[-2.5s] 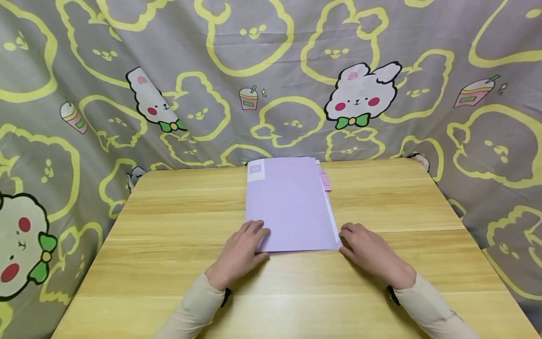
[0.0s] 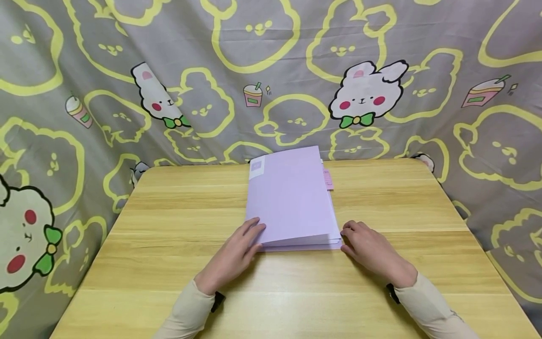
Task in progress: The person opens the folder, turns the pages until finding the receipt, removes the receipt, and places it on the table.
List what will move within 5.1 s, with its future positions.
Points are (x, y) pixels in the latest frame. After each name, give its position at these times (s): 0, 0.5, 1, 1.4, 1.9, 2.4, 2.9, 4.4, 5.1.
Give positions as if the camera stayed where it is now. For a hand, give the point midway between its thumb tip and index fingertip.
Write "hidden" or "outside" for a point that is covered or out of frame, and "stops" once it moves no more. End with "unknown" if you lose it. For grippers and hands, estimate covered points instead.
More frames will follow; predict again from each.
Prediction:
purple folder: (290, 200) (289, 198) (288, 195) (277, 191) (263, 190) (252, 196) (249, 198) stops
left hand: (264, 237) (262, 235) (260, 230) (254, 224) (245, 219) (240, 217) (229, 211) (170, 214) (165, 225)

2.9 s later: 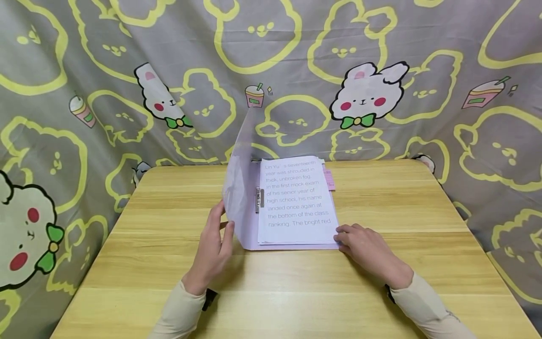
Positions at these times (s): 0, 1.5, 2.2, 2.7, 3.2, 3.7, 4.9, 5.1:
left hand: (230, 210) (172, 213) (167, 223) (182, 233) (214, 234) (228, 235) stops
right hand: (340, 246) (341, 246) (341, 247) (341, 246) (341, 245) (341, 245) (340, 234) (340, 232)

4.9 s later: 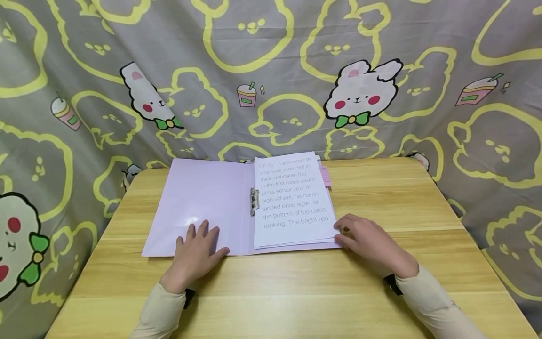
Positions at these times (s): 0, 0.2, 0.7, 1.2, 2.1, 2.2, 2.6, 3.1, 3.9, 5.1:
white page with large text: (290, 197) (290, 197) (291, 197) (292, 197) (293, 197) (293, 196) (291, 195) (277, 196) (277, 190) (226, 192)
left hand: (221, 240) (221, 240) (221, 240) (221, 241) (218, 239) (218, 239) (216, 238) (216, 241) (213, 238) (179, 205)
right hand: (336, 235) (336, 233) (336, 228) (336, 220) (330, 198) (330, 195) (326, 184) (296, 182) (281, 169) (245, 216)

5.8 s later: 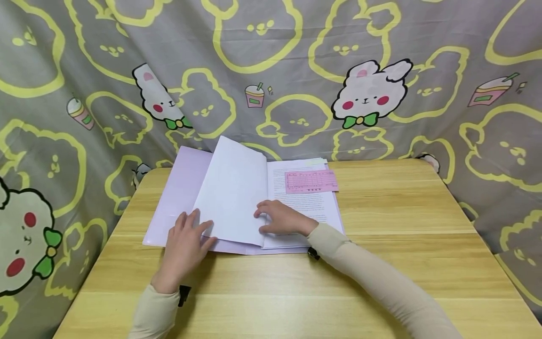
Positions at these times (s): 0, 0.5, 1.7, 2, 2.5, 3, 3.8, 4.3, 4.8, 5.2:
pink receipt: (311, 182) (311, 182) (310, 181) (309, 181) (317, 179) (339, 179) (362, 180) stops
left hand: (211, 232) (213, 238) (214, 239) (213, 239) (214, 238) (214, 238) (214, 238) (211, 235) (205, 233) (191, 227)
right hand: (257, 226) (278, 198) (338, 180) (336, 181) (342, 183) (366, 181) (392, 183) (368, 194) (350, 230) (345, 245)

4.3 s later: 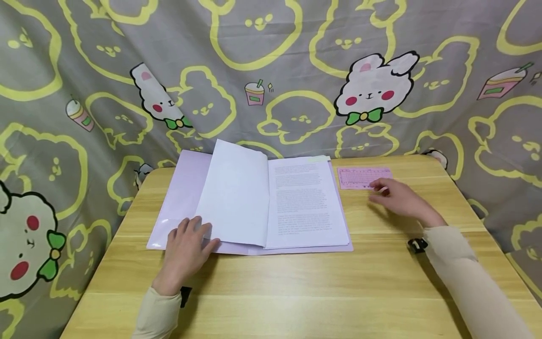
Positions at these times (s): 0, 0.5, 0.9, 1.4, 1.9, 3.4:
purple folder: (252, 203) (252, 203) (252, 203) (254, 202) (256, 201) (271, 193)
white page with large text: (235, 194) (234, 194) (234, 194) (234, 194) (235, 194) (291, 176)
left hand: (213, 236) (207, 234) (192, 228) (151, 223) (156, 214) (266, 227)
right hand: (372, 192) (354, 230) (349, 245) (352, 253) (353, 257) (354, 259)

